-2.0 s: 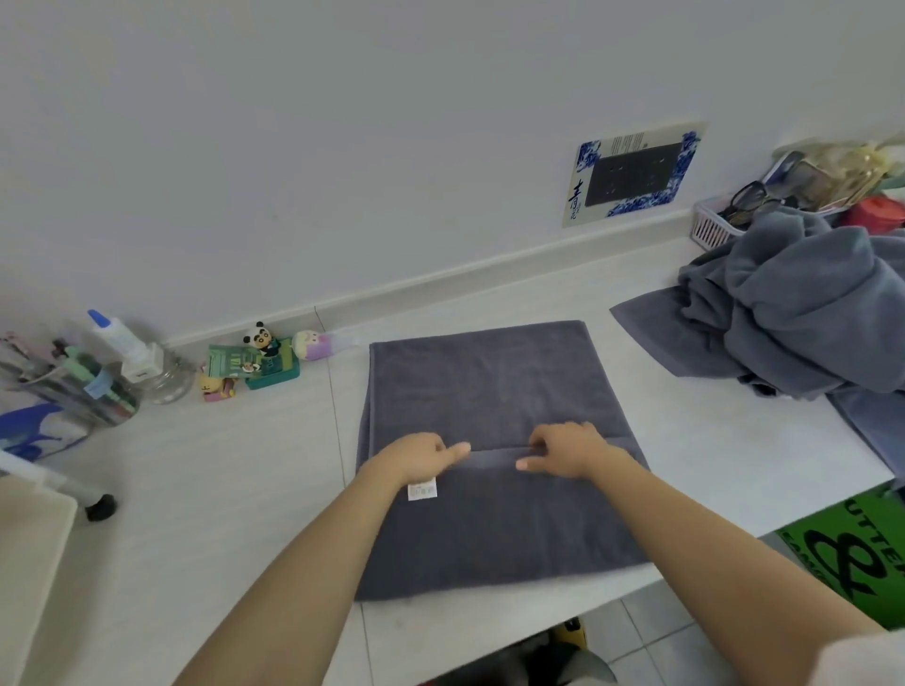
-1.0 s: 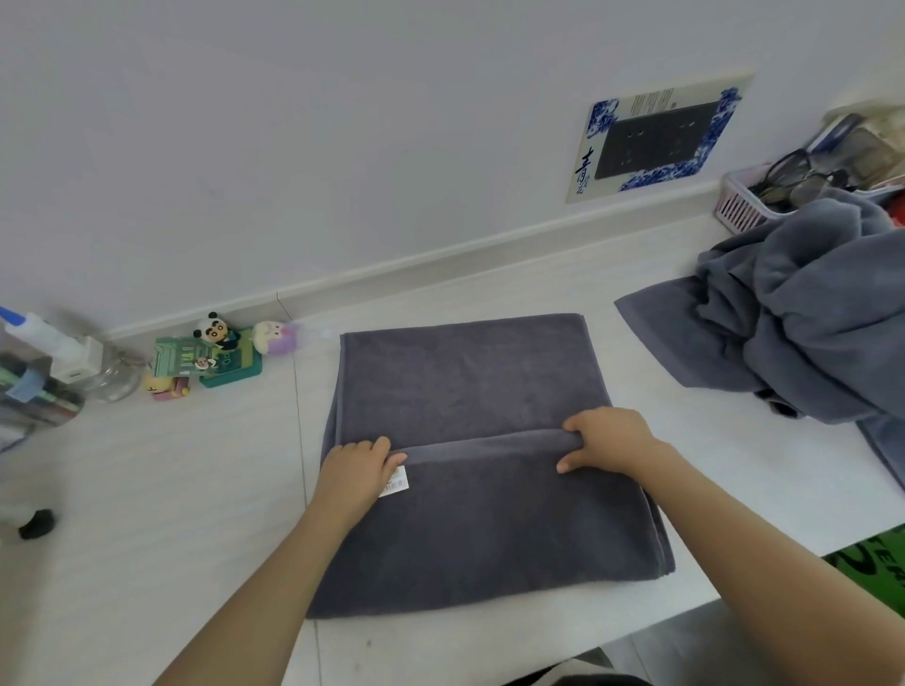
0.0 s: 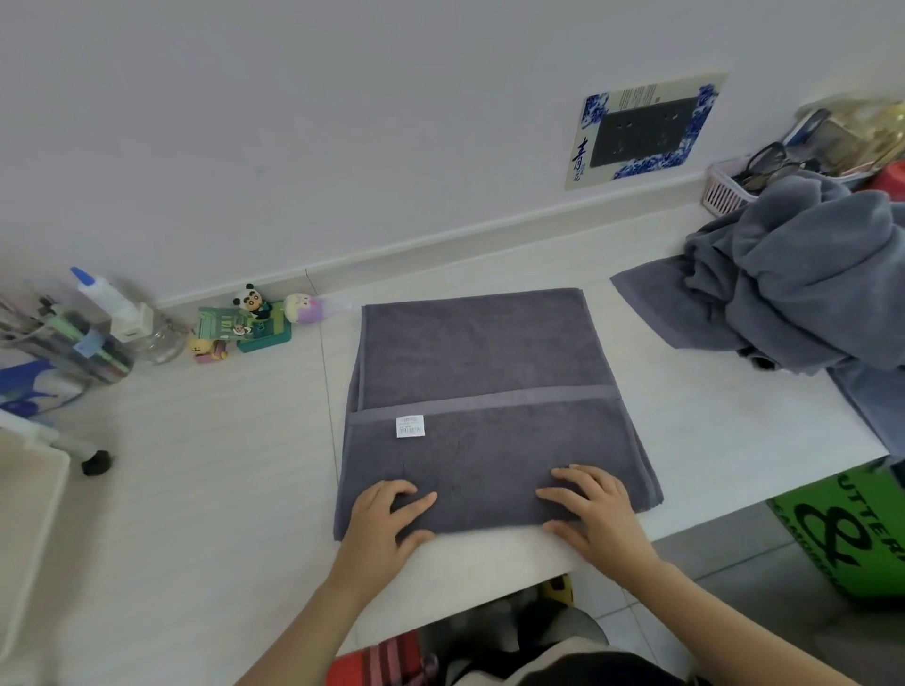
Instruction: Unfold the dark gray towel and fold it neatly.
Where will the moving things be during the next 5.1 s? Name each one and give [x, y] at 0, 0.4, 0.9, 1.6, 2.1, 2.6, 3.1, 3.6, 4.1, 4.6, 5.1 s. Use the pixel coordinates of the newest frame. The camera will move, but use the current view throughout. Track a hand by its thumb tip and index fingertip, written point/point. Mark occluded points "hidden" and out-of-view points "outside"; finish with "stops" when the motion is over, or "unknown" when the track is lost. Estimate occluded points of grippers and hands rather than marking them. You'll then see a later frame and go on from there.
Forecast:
dark gray towel: [489, 414] [486, 417] [484, 469] [472, 424] [475, 426] [491, 418] [536, 399] [552, 395] [557, 394] [559, 396] [466, 406]
left hand: [431, 522]/[433, 495] [430, 508]/[432, 502] [420, 487]/[413, 504] [428, 372]/[416, 364] [376, 411]/[337, 393] [392, 392]/[381, 402] [505, 334]/[462, 326] [595, 350]/[579, 359] [559, 382]/[538, 350] [542, 375]/[521, 346] [438, 395]/[428, 409]
right hand: [543, 508]/[542, 495] [541, 505]/[544, 507] [548, 463]/[557, 471] [492, 361]/[492, 356] [519, 363]/[525, 338] [463, 381]/[452, 374] [586, 385]/[572, 397] [617, 357]/[595, 379] [612, 381]/[604, 343] [578, 370]/[579, 339] [479, 371]/[488, 380]

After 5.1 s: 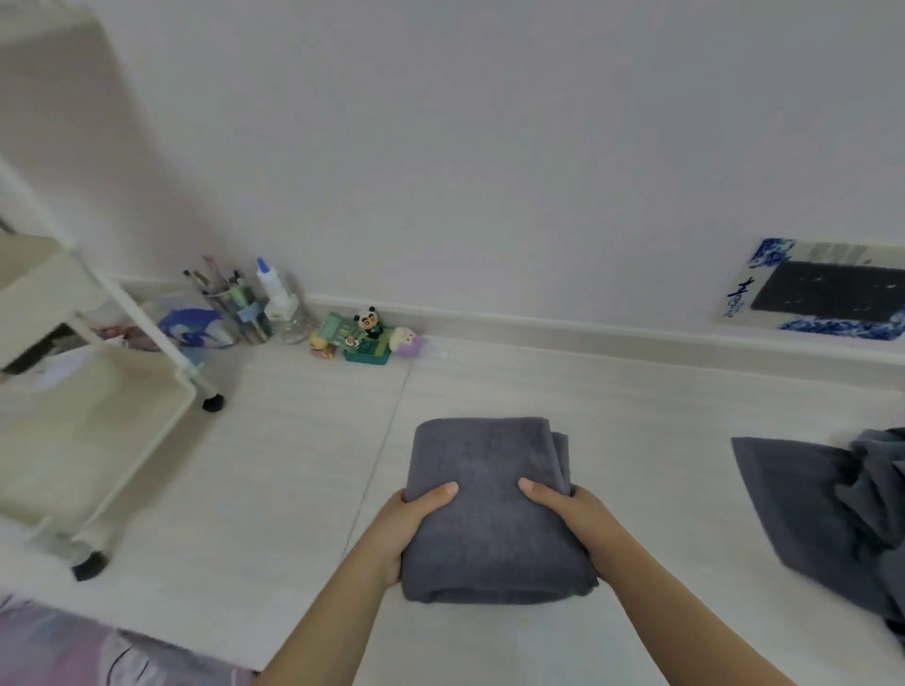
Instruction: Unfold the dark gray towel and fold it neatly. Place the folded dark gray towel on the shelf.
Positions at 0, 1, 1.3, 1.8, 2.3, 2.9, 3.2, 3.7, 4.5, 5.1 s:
dark gray towel: [492, 509] outside outside outside outside outside stops
dark gray towel: [884, 488] [884, 488] [884, 488] [884, 488] [884, 488] [884, 488] [884, 488] [884, 488] outside [517, 439]
left hand: [465, 487]/[457, 492] outside outside outside outside outside [436, 268]/[448, 288] outside outside [459, 301]/[462, 292]
right hand: [518, 482]/[530, 492] outside outside outside outside [62, 67]/[68, 34] [515, 303]/[519, 277] outside outside [616, 367]/[617, 376]

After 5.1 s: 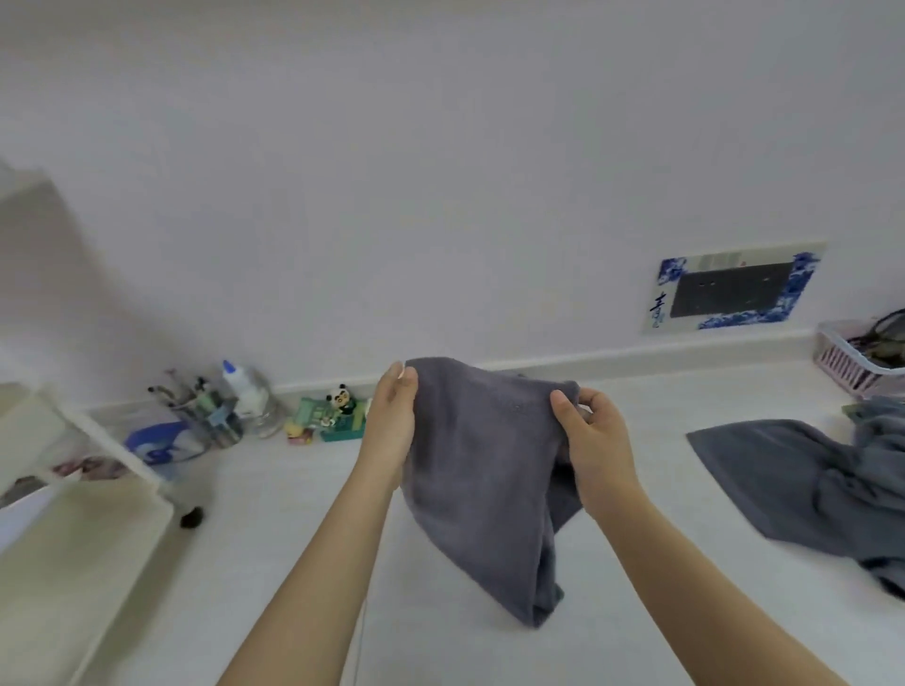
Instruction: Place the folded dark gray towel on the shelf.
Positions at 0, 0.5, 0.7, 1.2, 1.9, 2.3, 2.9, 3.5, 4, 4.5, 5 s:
dark gray towel: [492, 474] [433, 517] [420, 510] [440, 494] [388, 441] [423, 448] [382, 549] [369, 566] [368, 576] [376, 583] [374, 551]
left hand: [415, 364]/[415, 356] [413, 451]/[398, 446] [400, 421]/[389, 421] [368, 402]/[388, 416] [265, 326]/[273, 352] [191, 375]/[203, 408] [253, 582]/[259, 607] [270, 610]/[274, 588] [300, 599]/[284, 566] [421, 550]/[413, 513] [429, 508]/[409, 485]
right hand: [559, 391]/[563, 399] [422, 397]/[399, 397] [401, 363]/[359, 387] [448, 400]/[447, 398] [504, 257]/[502, 277] [443, 342]/[464, 369] [404, 549]/[408, 572] [344, 636]/outside [361, 614]/[377, 572] [530, 478]/[560, 491] [542, 437]/[540, 444]

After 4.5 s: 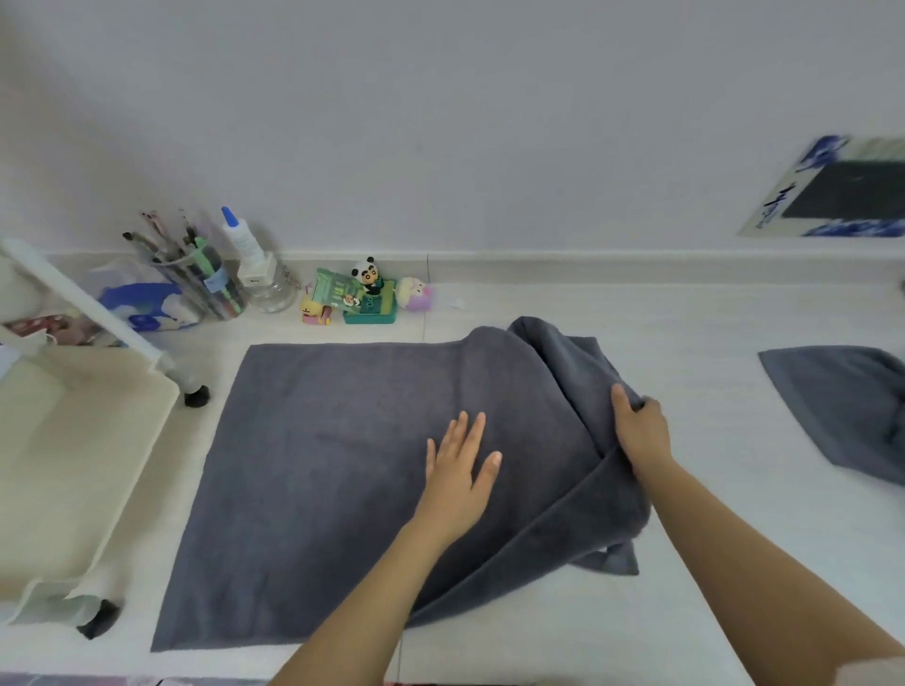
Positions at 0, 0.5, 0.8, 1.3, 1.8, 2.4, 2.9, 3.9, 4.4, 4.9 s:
dark gray towel: [431, 474] [439, 446] [485, 429] [502, 446] [500, 460] [517, 466] [609, 453] [655, 470] [852, 473] outside
left hand: [495, 450]/[481, 410] [496, 406]/[470, 379] [505, 413]/[482, 383] [574, 447]/[545, 403] [579, 424]/[556, 399] [593, 403]/[559, 379] [639, 404]/[606, 371] [735, 369]/[715, 360] [848, 348]/[815, 369] outside
right hand: [614, 386]/[636, 402] [652, 345]/[643, 352] [781, 412]/[788, 412] [704, 421]/[743, 406] [785, 537]/[803, 534] [813, 395]/[795, 401] [897, 523]/outside [831, 399]/[836, 399] outside outside

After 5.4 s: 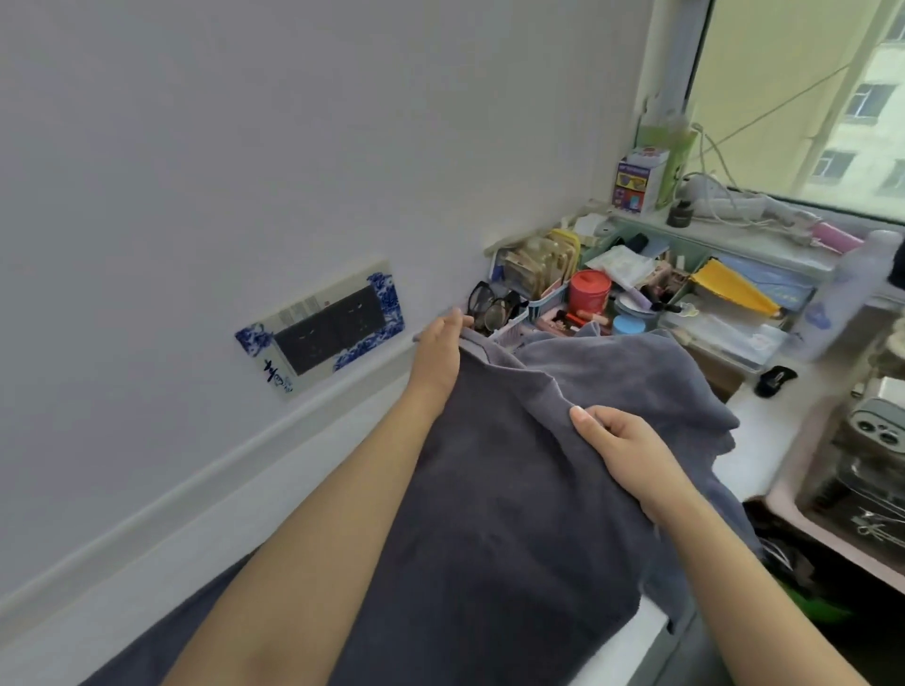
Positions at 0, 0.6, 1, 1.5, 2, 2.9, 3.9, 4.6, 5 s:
dark gray towel: [488, 537] outside outside outside outside outside outside outside outside
left hand: [459, 306]/[483, 324] outside outside outside outside outside outside outside outside
right hand: [569, 403]/[584, 446] outside outside outside outside outside outside outside outside

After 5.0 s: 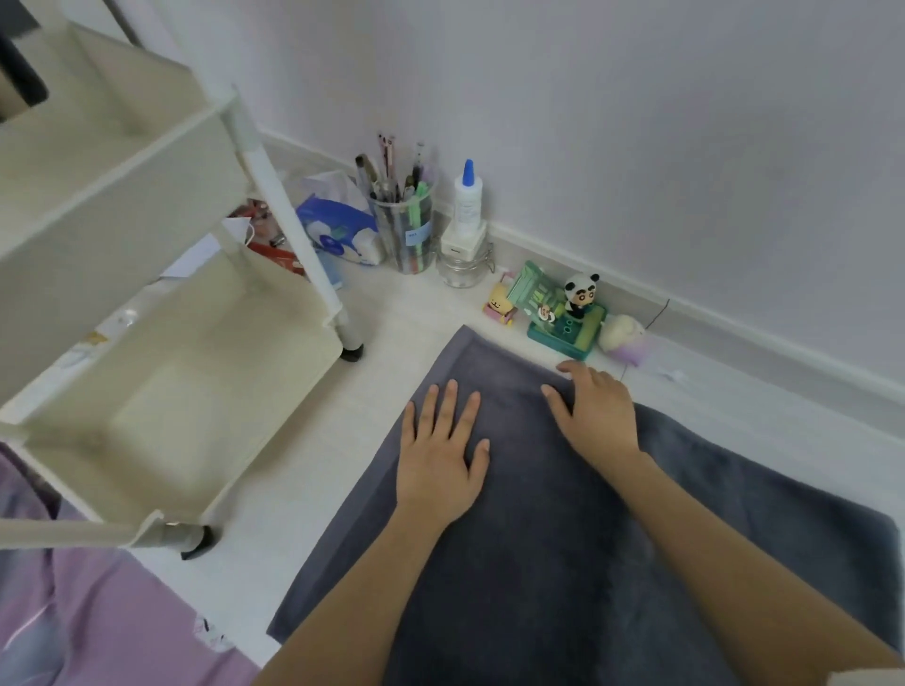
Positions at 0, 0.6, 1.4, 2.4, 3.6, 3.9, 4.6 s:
dark gray towel: [566, 552] [593, 595] [629, 630] [652, 631] [623, 627] [628, 625] [658, 648]
left hand: [486, 437]/[473, 388] [601, 461]/[582, 407] [633, 472]/[622, 417] [627, 631]/[617, 559] outside/[614, 618] stops
right hand: [542, 380]/[554, 365] [691, 465]/[710, 484] [890, 569]/outside outside outside outside outside

